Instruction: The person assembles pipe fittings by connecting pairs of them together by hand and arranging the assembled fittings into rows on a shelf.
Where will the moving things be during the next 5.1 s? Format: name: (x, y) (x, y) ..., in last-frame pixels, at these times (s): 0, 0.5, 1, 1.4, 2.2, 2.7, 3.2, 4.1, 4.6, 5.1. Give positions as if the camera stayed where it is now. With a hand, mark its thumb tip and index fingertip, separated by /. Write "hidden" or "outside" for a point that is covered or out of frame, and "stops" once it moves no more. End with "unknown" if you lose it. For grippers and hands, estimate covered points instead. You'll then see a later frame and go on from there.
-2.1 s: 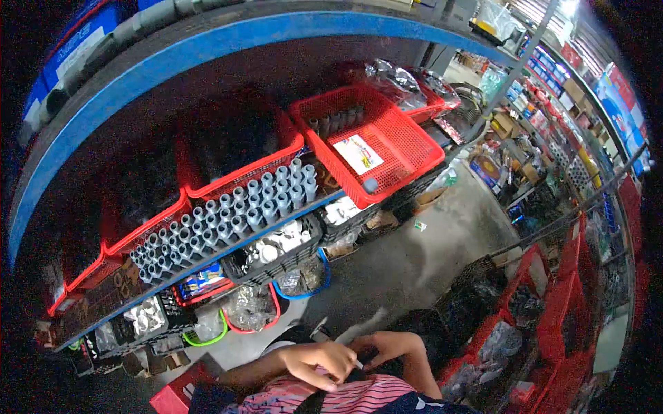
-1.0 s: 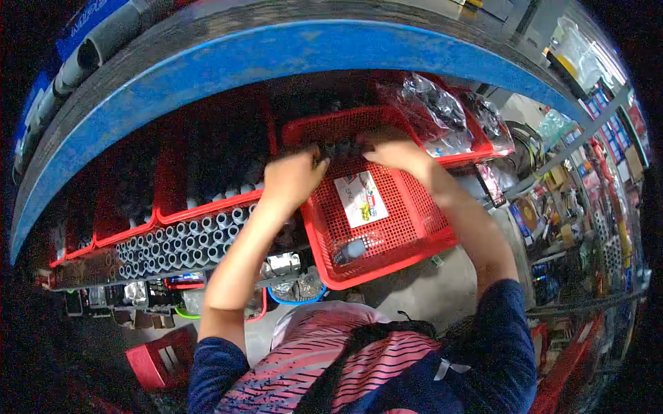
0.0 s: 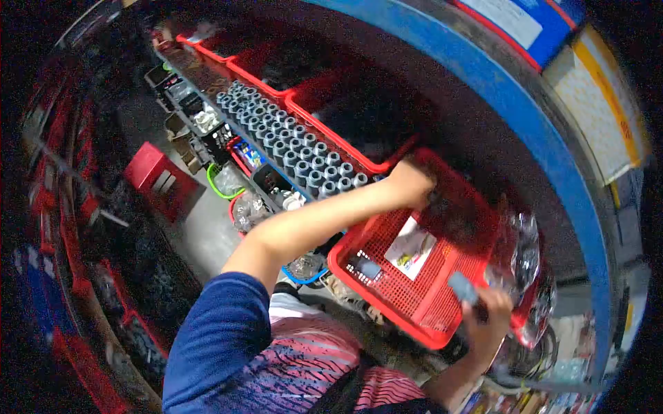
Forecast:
grey plastic pipe fitting: hidden (225, 214) (119, 219) (122, 197) (216, 95) (232, 93) stops
grey plastic pipe fitting: (463, 288) (339, 326) (146, 251) (129, 193) (169, 101) (173, 100) (175, 101) (201, 81) (213, 85) (211, 82)
left hand: (425, 197)/(430, 182) (211, 220)/(204, 213) (103, 221)/(102, 214) (110, 195)/(108, 192) (200, 88)/(205, 80) (219, 85)/(225, 79) (221, 86)/(228, 79) (214, 86)/(221, 77) stops
right hand: (467, 304)/(480, 292) (354, 339)/(359, 319) (161, 260)/(156, 244) (137, 201)/(138, 190) (172, 113)/(177, 102) (171, 113)/(179, 103) (173, 114)/(182, 104) (203, 90)/(209, 82) (216, 92)/(221, 86) (214, 91)/(220, 81)

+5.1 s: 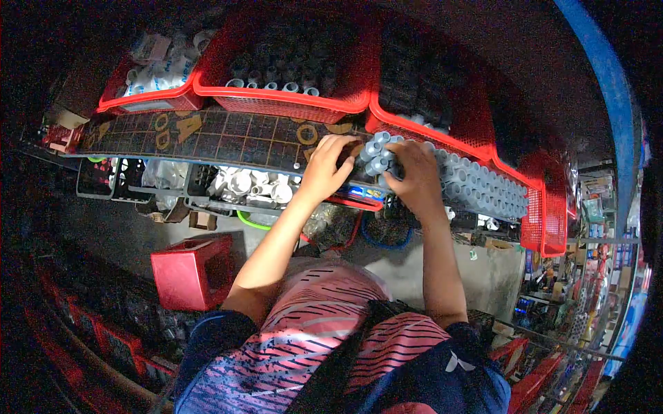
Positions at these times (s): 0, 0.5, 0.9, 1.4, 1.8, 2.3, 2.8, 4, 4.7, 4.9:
grey plastic pipe fitting: (377, 166) (391, 173) (393, 170) (396, 170) (396, 169) (398, 169) (398, 169) hidden hidden hidden
left hand: (351, 159)/(352, 139) (364, 170)/(361, 141) (367, 171)/(364, 144) (369, 173)/(366, 146) (371, 173)/(366, 145) (372, 174)/(366, 145) (375, 175)/(369, 141) (364, 185)/(363, 168) (337, 322)/(337, 304) (402, 335)/(394, 325)
right hand: (386, 176)/(389, 155) (397, 187)/(408, 164) (394, 182)/(407, 159) (395, 182)/(409, 161) (395, 182)/(410, 161) (415, 187)/(432, 169) (395, 181)/(408, 164) (421, 263)/(420, 247) (375, 326)/(373, 307) (433, 314)/(433, 303)

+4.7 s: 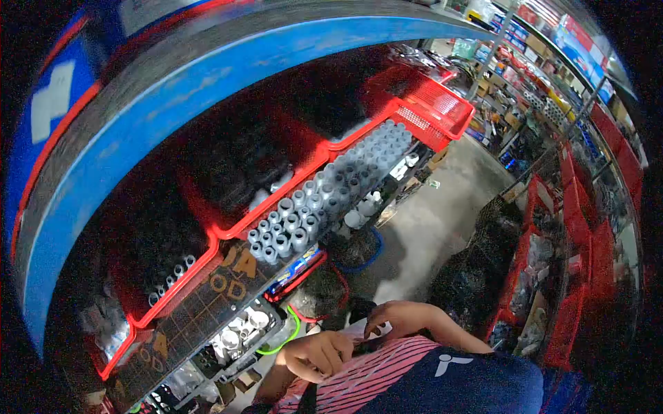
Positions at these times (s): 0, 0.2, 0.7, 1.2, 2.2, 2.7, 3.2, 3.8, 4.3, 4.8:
grey plastic pipe fitting: hidden hidden hidden hidden hidden hidden (477, 103) (487, 269) (432, 355) (302, 373)
grey plastic pipe fitting: hidden hidden hidden hidden hidden (404, 91) (479, 93) (471, 181) (443, 268) (325, 310)
left hand: (322, 384)/(319, 371) (376, 350)/(371, 346) (486, 197)/(482, 200) (454, 145)/(450, 142) (399, 91)/(394, 86) (389, 92)/(382, 88) (471, 114)/(473, 107) (478, 275)/(485, 278) (431, 357)/(430, 367) (309, 377)/(296, 383)
right hand: (382, 345)/(367, 336) (411, 296)/(402, 289) (498, 193)/(496, 190) (487, 149)/(485, 145) (408, 83)/(406, 87) (405, 82)/(401, 82) (480, 90)/(475, 85) (473, 178)/(468, 168) (445, 269)/(435, 267) (333, 312)/(313, 304)

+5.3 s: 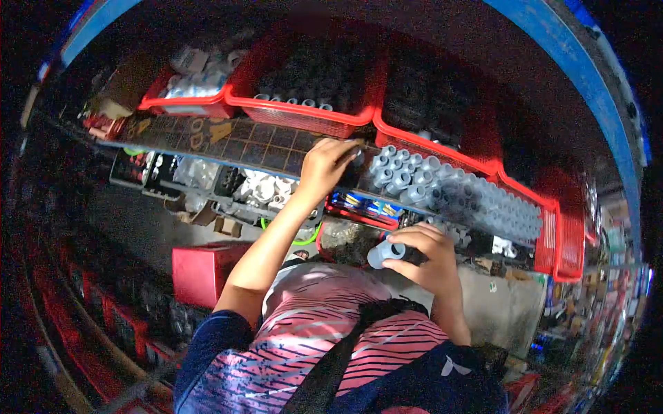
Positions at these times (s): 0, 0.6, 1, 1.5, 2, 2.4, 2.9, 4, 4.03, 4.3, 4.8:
grey plastic pipe fitting: (356, 156) (372, 145) stops
grey plastic pipe fitting: (386, 254) (378, 264) (374, 267) (375, 255) (375, 206) (359, 163) (365, 156) stops
left hand: (352, 158)/(353, 142) (367, 149)/(375, 137) (371, 151)/(376, 143) (365, 152)/(367, 139) (346, 166)/(349, 155) (326, 164)/(333, 154) (339, 174)/(347, 162) (274, 308)/(278, 309) (281, 312)/(284, 312) (394, 367)/(392, 364) (504, 362)/(504, 360)
right hand: (385, 265)/(392, 241) (372, 273)/(389, 252) (369, 273)/(388, 254) (371, 262)/(385, 243) (365, 212)/(377, 189) (353, 170)/(357, 144) (354, 162)/(365, 140) (421, 295)/(432, 287) (426, 296)/(439, 288) (489, 319)/(499, 312) (528, 335)/(534, 332)

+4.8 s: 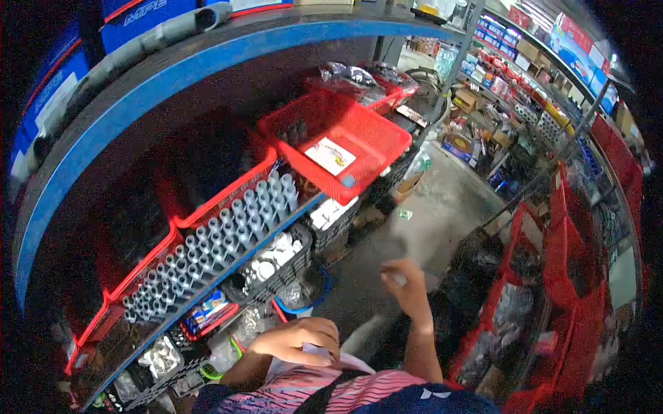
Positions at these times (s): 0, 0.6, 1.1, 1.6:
left hand: (328, 365)/(336, 358) (359, 177)/(356, 174) (306, 123)/(303, 122) (292, 124)/(283, 120)
right hand: (383, 277)/(386, 266) (412, 179)/(410, 171) (357, 119)/(348, 112) (307, 132)/(288, 126)

